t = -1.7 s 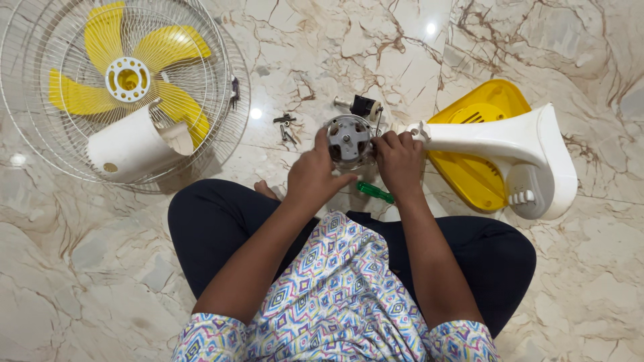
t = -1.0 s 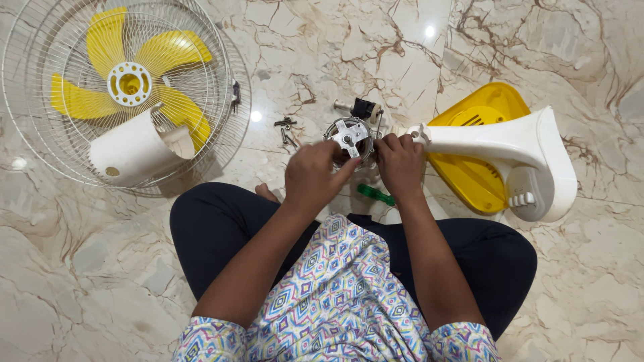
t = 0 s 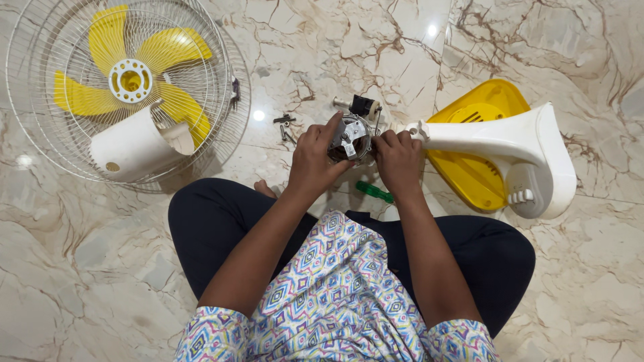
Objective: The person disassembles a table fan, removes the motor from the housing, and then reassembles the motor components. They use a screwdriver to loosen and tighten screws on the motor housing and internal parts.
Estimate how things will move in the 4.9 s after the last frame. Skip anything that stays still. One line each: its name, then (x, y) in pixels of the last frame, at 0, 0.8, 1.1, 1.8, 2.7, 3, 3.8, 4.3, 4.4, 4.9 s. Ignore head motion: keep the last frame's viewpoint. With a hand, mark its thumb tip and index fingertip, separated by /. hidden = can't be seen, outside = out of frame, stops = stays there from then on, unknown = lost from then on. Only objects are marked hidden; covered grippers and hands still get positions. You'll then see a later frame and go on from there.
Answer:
metal fan motor: (349, 139) (350, 138) (348, 139) (343, 141) (346, 140) (347, 141) (352, 139) (360, 153) stops
green-handled screwdriver: (386, 196) (386, 196) (386, 196) (386, 196) (386, 196) (386, 196) (378, 194) (370, 197) stops
left hand: (350, 166)/(339, 112) (353, 155)/(342, 110) (353, 158)/(332, 106) (318, 121)/(330, 127) (323, 124)/(336, 126) (325, 125)/(337, 125) (342, 128)/(343, 126) (350, 145)/(346, 137) stops
right hand: (373, 152)/(373, 139) (373, 150)/(372, 141) (376, 151)/(373, 141) (374, 152)/(371, 143) (367, 160)/(371, 141) (366, 162)/(371, 140) (367, 187)/(374, 178) (347, 178)/(347, 160) (345, 176)/(346, 156) (347, 172)/(347, 155)

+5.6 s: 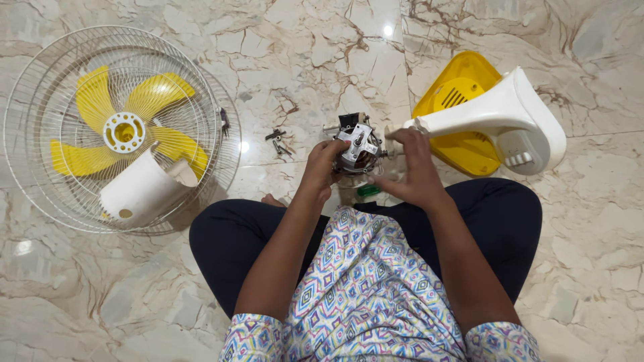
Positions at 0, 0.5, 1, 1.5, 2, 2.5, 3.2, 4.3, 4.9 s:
left hand: (344, 142)/(342, 143) (341, 139)/(347, 147) (339, 139)/(352, 145) (331, 136)/(345, 141) (331, 135)/(345, 141) (334, 134)/(342, 135) (340, 132)/(356, 140) (358, 145)/(341, 137) (352, 140)/(343, 140)
right hand: (375, 179)/(392, 141) (357, 176)/(371, 130) (351, 184)/(373, 121) (353, 179)/(370, 127) (353, 177)/(373, 128) (355, 178)/(376, 128) (357, 180)/(373, 127) (356, 181)/(374, 134) (370, 184)/(376, 139)

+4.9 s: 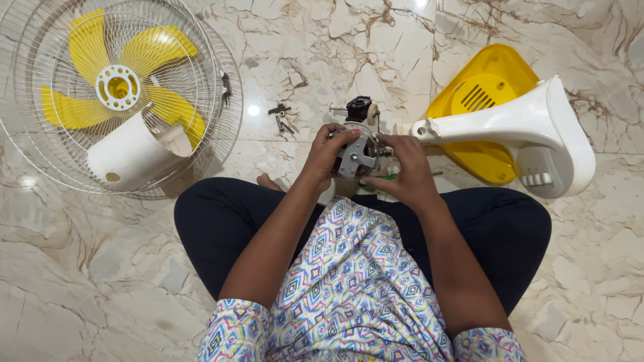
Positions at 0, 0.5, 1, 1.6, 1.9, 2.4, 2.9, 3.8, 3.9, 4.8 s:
metal fan motor: (357, 153) (359, 152) (361, 155) (361, 152) (370, 146) (387, 163) (395, 171) (379, 171) (376, 170) (387, 151)
white plastic fan stand: (517, 126) (517, 126) (517, 126) (517, 126) (517, 126) (560, 161) (581, 169) (567, 166) (565, 168) (555, 173)
yellow plastic fan base: (483, 113) (483, 113) (483, 113) (483, 113) (483, 113) (515, 117) (492, 109) (486, 104) stops
black oscillation gearbox: (359, 109) (359, 109) (359, 109) (359, 109) (359, 109) (433, 112) (456, 153) (424, 156) (417, 157) (396, 177)
left hand: (355, 133)/(346, 129) (353, 131)/(351, 129) (355, 130)/(353, 131) (368, 143)/(355, 127) (385, 161)/(369, 120) (394, 203)/(393, 151) (399, 212)/(411, 173) (366, 139)/(365, 128) (369, 126)/(370, 117) (387, 135)/(384, 129)
right hand: (364, 182)/(379, 137) (365, 181)/(376, 133) (374, 182)/(377, 127) (375, 174)/(381, 134) (396, 167)/(422, 143) (446, 149)/(396, 143) (450, 159)/(416, 142) (422, 160)/(416, 145) (419, 160)/(411, 145) (425, 142)/(399, 121)

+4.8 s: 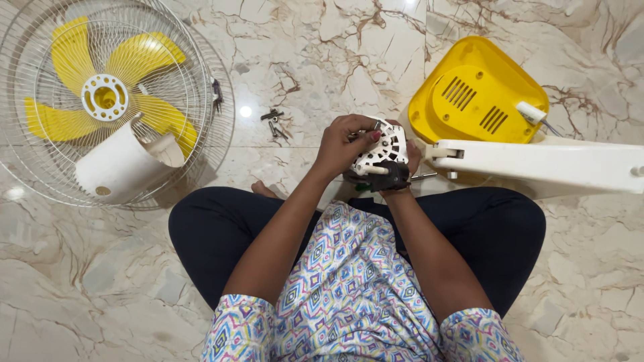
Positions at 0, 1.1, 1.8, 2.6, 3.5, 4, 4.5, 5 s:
metal fan motor: (378, 151) (368, 138) (364, 148) (361, 147) (359, 147) (351, 142) stops
white plastic fan stand: (543, 167) (532, 179) (502, 193) (502, 193) (502, 193) (502, 193) (502, 193) (486, 180)
black oscillation gearbox: (388, 176) (364, 189) (332, 200) stops
left hand: (377, 135)/(375, 129) (364, 136)/(366, 124) (360, 164)/(366, 125) (360, 164)/(365, 130) (350, 134)/(348, 114) (337, 132)/(334, 108) (358, 132)/(358, 108) (352, 139)/(358, 106)
right hand: (415, 140)/(389, 121) (397, 136)/(372, 138) (364, 148)/(363, 140) (363, 148)/(362, 137) (345, 174)/(360, 133) (338, 159)/(343, 125) (360, 164)/(363, 131) (377, 160)/(391, 131)

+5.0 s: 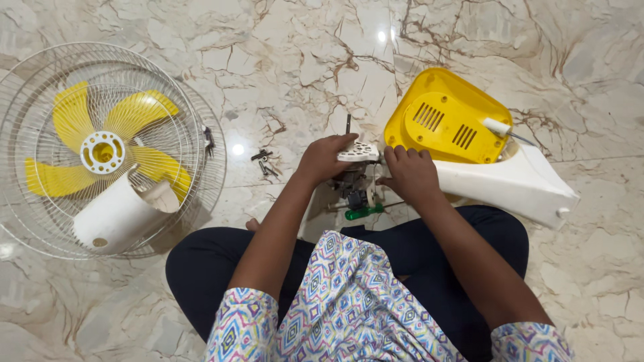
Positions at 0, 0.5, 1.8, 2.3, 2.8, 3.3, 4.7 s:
metal fan motor: (353, 166) (352, 182) (353, 192) (358, 184) (361, 181) (357, 175) (365, 174)
white plastic fan stand: (498, 182) (527, 156) (515, 154) (514, 149) (517, 147) (508, 153) (508, 153)
yellow plastic fan base: (447, 122) (447, 122) (460, 122) (457, 117) stops
black oscillation gearbox: (357, 198) (380, 214) (392, 180) (395, 162) (401, 157) (424, 142) (385, 129)
left hand: (354, 165)/(356, 134) (359, 164)/(356, 160) (349, 163)/(361, 181) (341, 160)/(364, 169) (343, 162)/(367, 166) (340, 155)/(361, 159) (346, 155)/(356, 163)
right hand: (381, 183)/(390, 154) (391, 183)/(397, 162) (391, 164)/(396, 169) (404, 157)/(400, 158) (405, 151)/(399, 151) (392, 176)/(391, 133) (367, 143)/(370, 125)

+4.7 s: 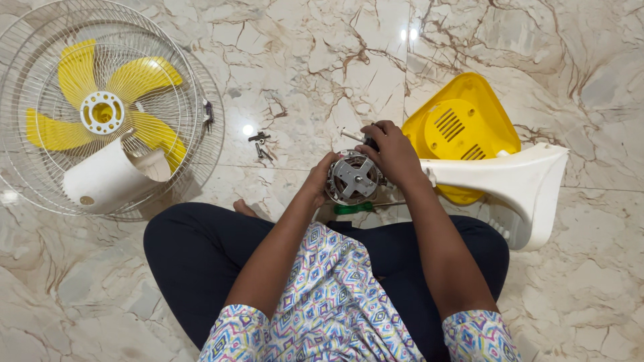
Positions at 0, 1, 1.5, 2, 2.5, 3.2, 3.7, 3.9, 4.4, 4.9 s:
left hand: (337, 155)/(347, 165) (336, 155)/(349, 165) (335, 153)/(350, 161) (335, 175)/(321, 148) (347, 197)/(331, 141) (340, 195)/(331, 143) (340, 190)/(315, 148) (329, 183)/(325, 161) (322, 158)/(347, 163) (321, 162)/(335, 156)
right hand: (358, 148)/(365, 130) (372, 143)/(368, 128) (352, 206)/(358, 149) (349, 195)/(357, 153) (341, 189)/(361, 148) (359, 197)/(369, 157) (347, 198)/(365, 147) (343, 196)/(359, 146) (344, 195)/(361, 147) (352, 196)/(371, 146)

